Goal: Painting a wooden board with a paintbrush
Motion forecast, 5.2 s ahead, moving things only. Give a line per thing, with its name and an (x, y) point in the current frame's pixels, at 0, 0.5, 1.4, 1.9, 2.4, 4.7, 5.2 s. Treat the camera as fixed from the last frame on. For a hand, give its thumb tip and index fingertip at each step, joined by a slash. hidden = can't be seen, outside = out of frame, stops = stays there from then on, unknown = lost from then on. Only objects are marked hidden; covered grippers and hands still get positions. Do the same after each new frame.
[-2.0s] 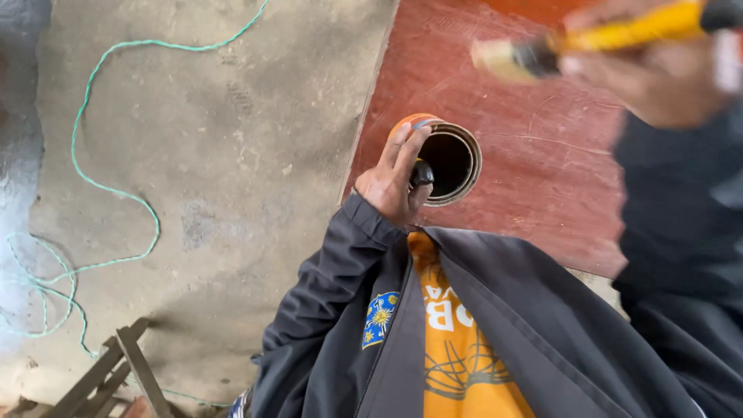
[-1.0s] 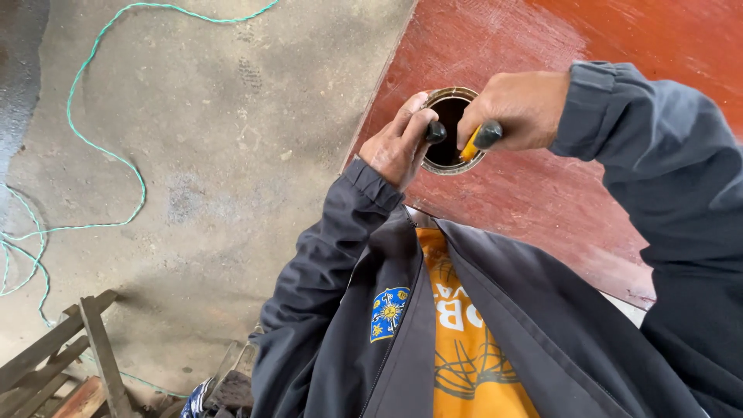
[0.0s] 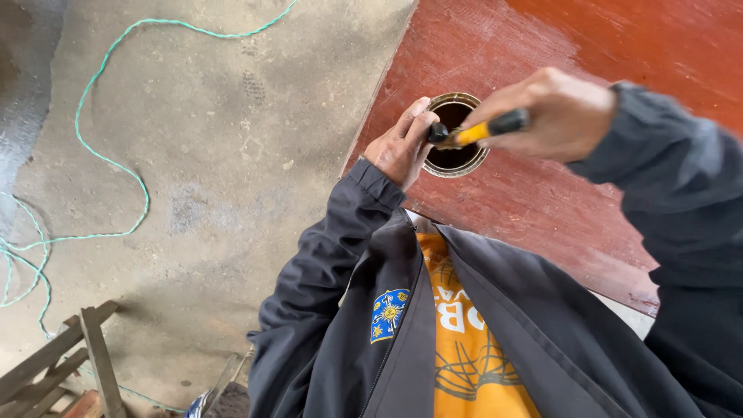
yellow-handled paintbrush with black tip: (476, 132) (506, 133) (736, 172) outside outside outside (702, 229)
open orange varnish can: (452, 135) (455, 135) (460, 138) (499, 159) (505, 167) (512, 169) (511, 169)
yellow-handled paintbrush with black tip: (437, 134) (434, 133) (427, 133) (480, 158) (490, 166) (499, 165) (499, 165)
left hand: (432, 138)/(435, 120) (432, 140)/(436, 118) (443, 136)/(426, 99) (489, 158)/(481, 130) (499, 167)/(492, 140) (510, 166)/(504, 139) (509, 165)/(504, 139)
right hand: (486, 150)/(459, 138) (504, 146)/(487, 137) (725, 158)/(729, 155) outside outside outside (701, 227)/(700, 223)

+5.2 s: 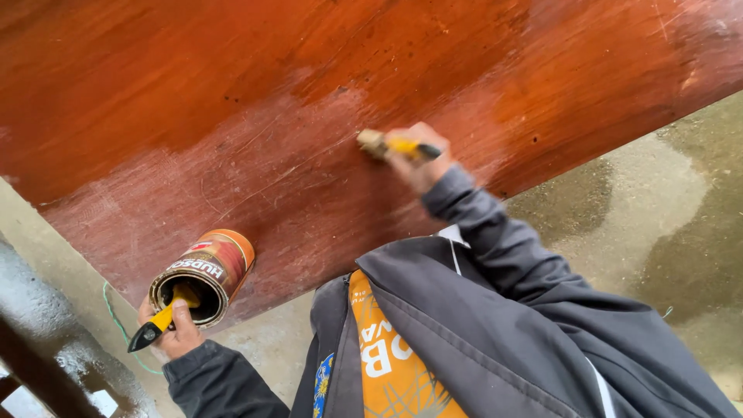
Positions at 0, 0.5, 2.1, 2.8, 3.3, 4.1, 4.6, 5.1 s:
yellow-handled paintbrush with black tip: (398, 146) (486, 95) hidden outside outside (207, 153) (192, 145) (258, 91)
open orange varnish can: (203, 282) (201, 277) (169, 280) (177, 283) (180, 282) (149, 291) (133, 296) (125, 297)
yellow-handled paintbrush with black tip: (164, 317) (160, 316) (122, 322) (130, 325) (134, 323) (96, 327) (81, 328) (80, 334)
left hand: (175, 304)/(150, 296) (171, 299)/(146, 294) (139, 302)/(113, 301) (149, 301)/(122, 298) (149, 303)/(123, 302) (109, 310)/(81, 295) (102, 326)/(53, 308) (103, 342)/(77, 318)
right hand: (394, 146)/(390, 143) (481, 103)/(491, 102) unknown

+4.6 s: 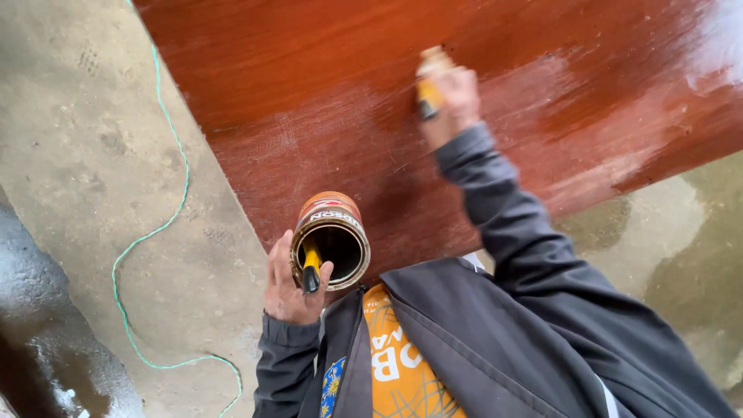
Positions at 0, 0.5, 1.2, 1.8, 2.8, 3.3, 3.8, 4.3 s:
yellow-handled paintbrush with black tip: (430, 86) (531, 36) (438, 73) (224, 148) (301, 118) (348, 88) (200, 136) (231, 151)
open orange varnish can: (331, 240) (330, 239) (336, 233) (336, 233) (332, 239) (286, 273) (261, 298) (247, 310)
yellow-handled paintbrush with black tip: (311, 262) (316, 267) (356, 249) (304, 252) (297, 254) (234, 302) (207, 336) (190, 355)
left hand: (328, 263)/(287, 236) (340, 278)/(317, 249) (364, 256)/(345, 244) (316, 253)/(296, 260) (344, 270)/(297, 242) (304, 299)/(226, 285) (274, 317)/(196, 322) (261, 330)/(176, 349)
right hand: (427, 86)/(428, 68) (516, 34)/(522, 27) (423, 69)/(420, 59) (210, 165)/(196, 146) (293, 121)/(283, 91) (339, 64)/(336, 74) (192, 117)/(188, 116) (225, 157)/(218, 150)

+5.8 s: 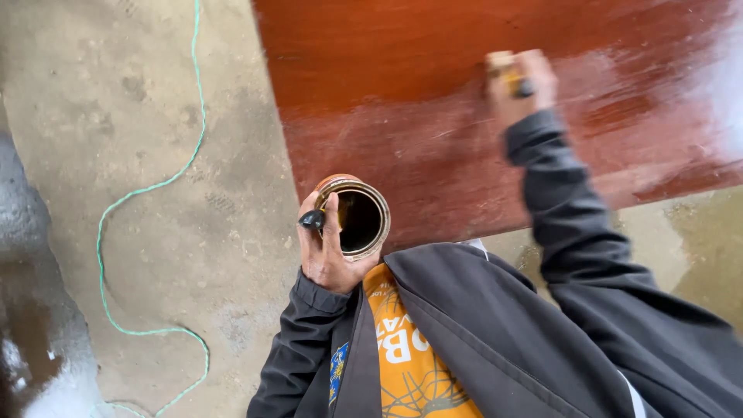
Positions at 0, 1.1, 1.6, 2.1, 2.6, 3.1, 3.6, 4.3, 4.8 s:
yellow-handled paintbrush with black tip: (510, 77) (529, 87) (546, 74) (272, 125) (566, 75) (709, 87) (534, 195) (580, 190) (652, 181)
open orange varnish can: (351, 216) (448, 191) (424, 202) (321, 261) (390, 224) (501, 175) (504, 184) (504, 183) (513, 181)
yellow-handled paintbrush with black tip: (318, 218) (424, 194) (398, 207) (292, 277) (361, 232) (480, 171) (504, 176) (511, 176) (512, 171)
left hand: (378, 237)/(331, 198) (464, 212)/(435, 171) (445, 221)/(407, 185) (358, 276)/(293, 254) (412, 251)/(370, 210) (511, 203)/(511, 152) (522, 199)/(538, 156) (518, 205)/(548, 157) (526, 206)/(549, 155)
right hand: (499, 75)/(505, 70) (510, 83)/(522, 76) (540, 78)/(542, 62) (283, 127)/(276, 114) (542, 62)/(557, 62) (675, 96)/(687, 99) (537, 197)/(519, 194) (583, 195)/(566, 202) (644, 197)/(607, 195)

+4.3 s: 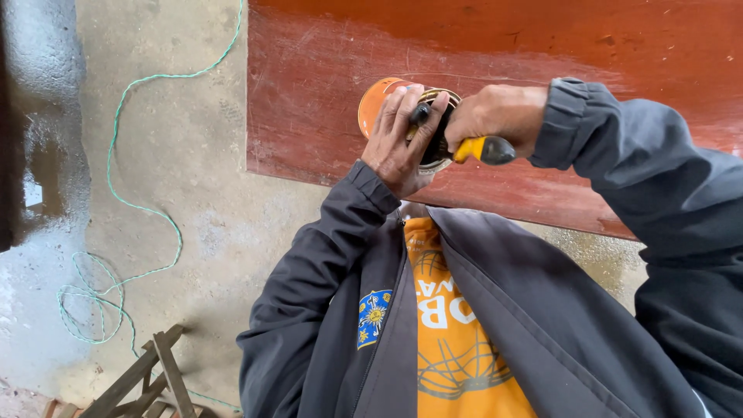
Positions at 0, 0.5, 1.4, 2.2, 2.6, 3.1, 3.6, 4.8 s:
yellow-handled paintbrush with black tip: (471, 149) (518, 142) (572, 170) (528, 154) (610, 138) (417, 110) (683, 107) (484, 60)
open orange varnish can: (409, 123) (414, 120) (414, 109) (404, 115) (335, 108) (263, 100) (245, 95) (194, 104)
yellow-handled paintbrush with black tip: (418, 117) (416, 109) (383, 100) (371, 111) (294, 104) (220, 98) (203, 92) (151, 106)
left hand: (428, 161)/(448, 98) (432, 163)/(446, 95) (424, 143)/(375, 70) (419, 147)/(365, 77) (357, 142)/(285, 74) (293, 134)/(208, 71) (276, 130)/(184, 65) (231, 136)/(130, 83)
right hand: (470, 154)/(455, 160) (499, 153)/(473, 146) (573, 159)/(573, 156) (542, 140)/(553, 146) (598, 128)/(622, 132) (417, 108)/(429, 104) (681, 98)/(682, 111) (475, 43)/(484, 62)

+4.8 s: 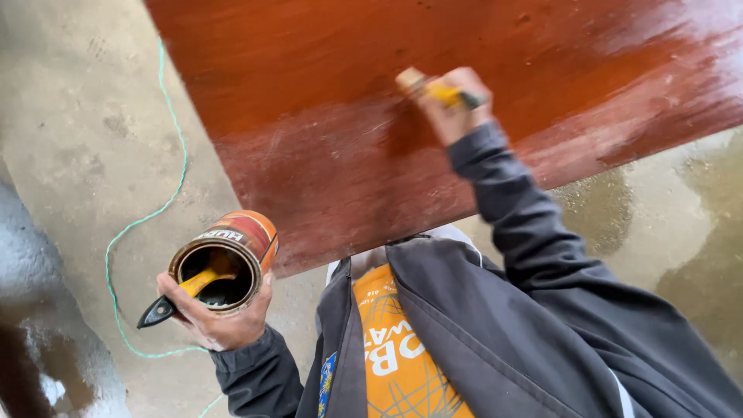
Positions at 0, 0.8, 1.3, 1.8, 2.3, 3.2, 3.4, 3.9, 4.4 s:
yellow-handled paintbrush with black tip: (439, 92) (324, 123) (232, 153) (216, 157) (402, 93) (340, 157) (415, 133) (208, 213) (303, 187)
open orange varnish can: (223, 264) (159, 336) (139, 369) (138, 376) (139, 375) (156, 369) (153, 374) (164, 384) (169, 373)
yellow-handled paintbrush with black tip: (189, 288) (126, 365) (114, 398) (114, 406) (112, 403) (126, 397) (124, 402) (137, 411) (140, 399)
left hand: (265, 271)/(163, 279) (202, 342)/(100, 361) (184, 367)/(88, 398) (182, 375)/(90, 406) (183, 375)/(88, 402) (199, 368)/(99, 394) (197, 372)/(97, 400) (207, 383)/(111, 412) (210, 370)/(117, 399)
right hand: (424, 82)/(439, 93) (332, 105)/(327, 116) (246, 148)/(234, 129) (219, 159)/(207, 147) (400, 90)/(398, 93) (324, 151)/(331, 149) (397, 119)/(408, 124) (205, 211)/(208, 204) (294, 181)/(299, 178)

